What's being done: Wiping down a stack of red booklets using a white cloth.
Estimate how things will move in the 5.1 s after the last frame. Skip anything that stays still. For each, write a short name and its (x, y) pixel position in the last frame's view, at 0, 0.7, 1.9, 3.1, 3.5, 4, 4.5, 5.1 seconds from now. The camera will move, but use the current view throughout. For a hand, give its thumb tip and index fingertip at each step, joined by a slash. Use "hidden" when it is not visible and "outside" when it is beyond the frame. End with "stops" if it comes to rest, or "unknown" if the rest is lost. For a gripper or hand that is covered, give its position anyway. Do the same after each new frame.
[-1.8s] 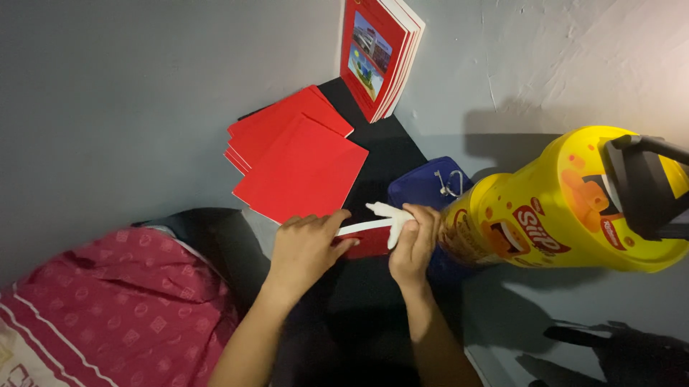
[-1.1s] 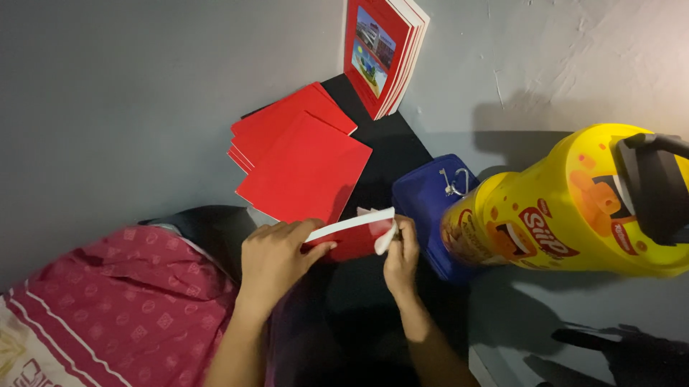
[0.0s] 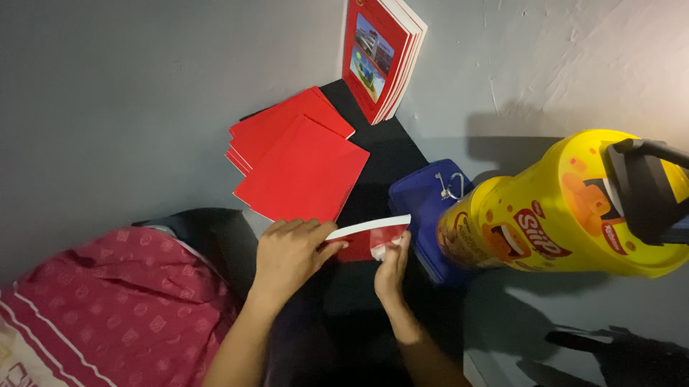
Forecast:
red booklet: (351, 241) (348, 239) (355, 242) (345, 251) (344, 251) (342, 252) (348, 239) (343, 243)
white cloth: (382, 249) (380, 252) (376, 228) (357, 238) (356, 238) (355, 239) (364, 229) (358, 235)
left hand: (345, 246)/(326, 235) (340, 242)/(321, 229) (354, 246)/(340, 231) stops
right hand: (393, 242)/(397, 224) (388, 246)/(386, 234) (376, 239)/(365, 229) (346, 245)/(358, 223) (346, 245)/(357, 224) (343, 244)/(353, 224) (358, 233)/(369, 215) (345, 239)/(357, 222)

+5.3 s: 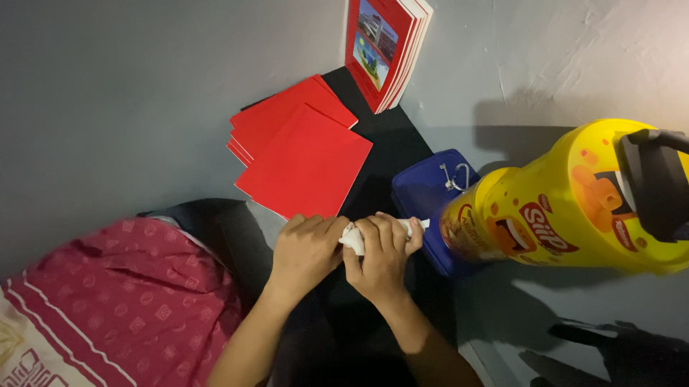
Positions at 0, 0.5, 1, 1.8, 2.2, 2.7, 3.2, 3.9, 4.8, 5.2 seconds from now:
red booklet: (343, 243) (343, 245) (345, 244) (357, 235) (342, 236) (332, 238) (330, 244) (354, 254) (350, 232) (346, 229)
white cloth: (358, 235) (359, 235) (361, 232) (422, 212) (396, 232) (382, 238) (366, 279) (373, 278) (356, 224) (363, 221)
left hand: (347, 243)/(340, 233) (347, 243)/(341, 234) (353, 242)/(341, 233) (352, 243)/(329, 235) (332, 240)/(305, 236) (326, 236)/(296, 232) (318, 220)/(294, 199) (342, 257)/(329, 220) (325, 203)/(346, 198) (325, 204)/(351, 208)
right hand: (345, 240)/(358, 222) (347, 240)/(359, 221) (351, 237)/(362, 216) (439, 217)/(428, 202) (404, 227)/(392, 220) (381, 253)/(382, 226) (361, 272)/(363, 263) (366, 264)/(366, 255) (350, 209)/(348, 194) (357, 216)/(351, 207)

